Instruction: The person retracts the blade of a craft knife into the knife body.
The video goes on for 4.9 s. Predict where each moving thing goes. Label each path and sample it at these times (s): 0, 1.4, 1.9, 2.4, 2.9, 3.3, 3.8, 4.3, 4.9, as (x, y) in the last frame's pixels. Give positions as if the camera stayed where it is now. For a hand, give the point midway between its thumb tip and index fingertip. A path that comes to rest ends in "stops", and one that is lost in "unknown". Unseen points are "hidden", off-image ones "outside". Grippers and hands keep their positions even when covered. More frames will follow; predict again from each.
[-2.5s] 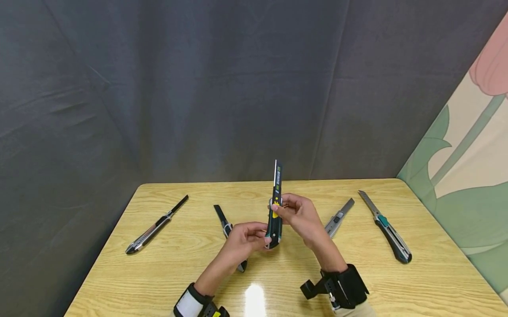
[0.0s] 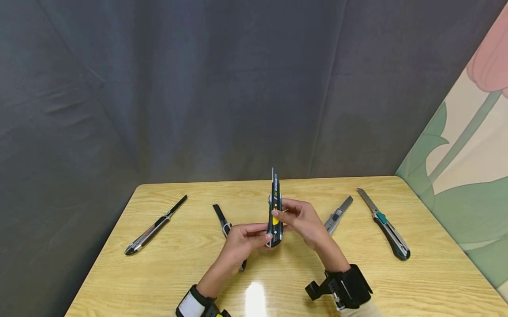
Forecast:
left hand: (277, 229) (276, 231) (276, 233) (276, 230) (274, 229) (275, 232) (276, 236) (256, 235) (236, 230)
right hand: (278, 208) (276, 216) (275, 221) (275, 223) (274, 222) (276, 219) (282, 215) (282, 221) (283, 220)

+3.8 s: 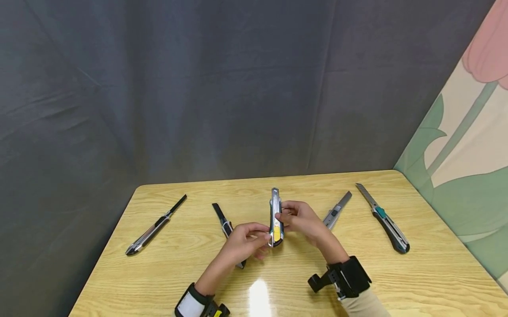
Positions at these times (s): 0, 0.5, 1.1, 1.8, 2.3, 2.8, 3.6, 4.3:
black craft knife with yellow slider: (276, 219) (276, 226) (273, 226) (269, 227) (260, 235) stops
silver craft knife with black ribbed track: (227, 228) (227, 228) (227, 228) (227, 228) (227, 228) (218, 243) (219, 243) (219, 239)
left hand: (275, 233) (255, 233) (235, 228) (228, 229) (228, 229) (230, 227) (235, 225) (235, 224)
right hand: (281, 213) (281, 219) (282, 217) (285, 217) (266, 216) (246, 227) (241, 231) (240, 224)

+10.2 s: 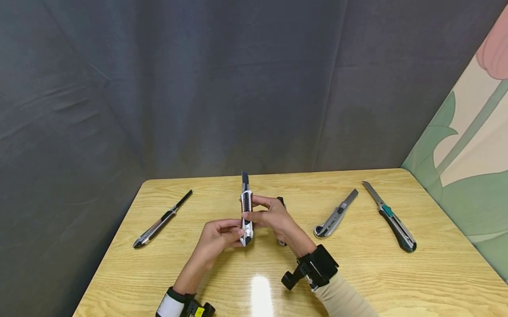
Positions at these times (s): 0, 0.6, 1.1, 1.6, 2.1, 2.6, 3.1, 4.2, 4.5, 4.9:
silver craft knife with black ribbed track: (247, 216) (247, 217) (246, 218) (245, 218) (245, 219) (244, 221) (244, 221) (244, 226) stops
left hand: (250, 227) (250, 228) (249, 230) (249, 229) (248, 230) (247, 231) (245, 231) (245, 233) stops
right hand: (248, 208) (250, 207) (248, 211) (248, 213) (247, 214) (247, 217) (247, 220) (248, 225) (249, 224) (248, 228)

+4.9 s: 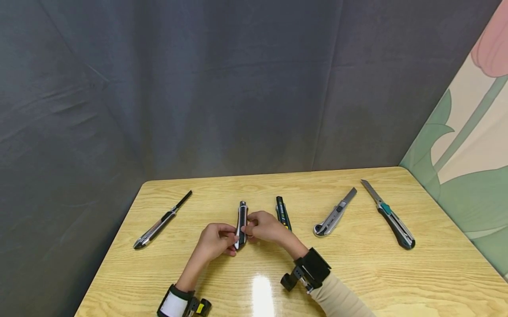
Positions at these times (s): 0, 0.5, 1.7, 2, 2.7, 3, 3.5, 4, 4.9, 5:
silver craft knife with black ribbed track: (242, 225) (241, 226) (231, 232) stops
slim silver and black craft knife: (161, 223) (161, 223) (161, 223) (161, 223) (161, 223) (161, 223) (154, 226) (159, 228) (172, 224) (174, 224)
left hand: (244, 236) (243, 236) (192, 220) (177, 216) (159, 211) (160, 212) (166, 229) (169, 231) (185, 227) (187, 227)
right hand: (248, 228) (250, 224) (231, 214) (218, 211) (207, 214) stops

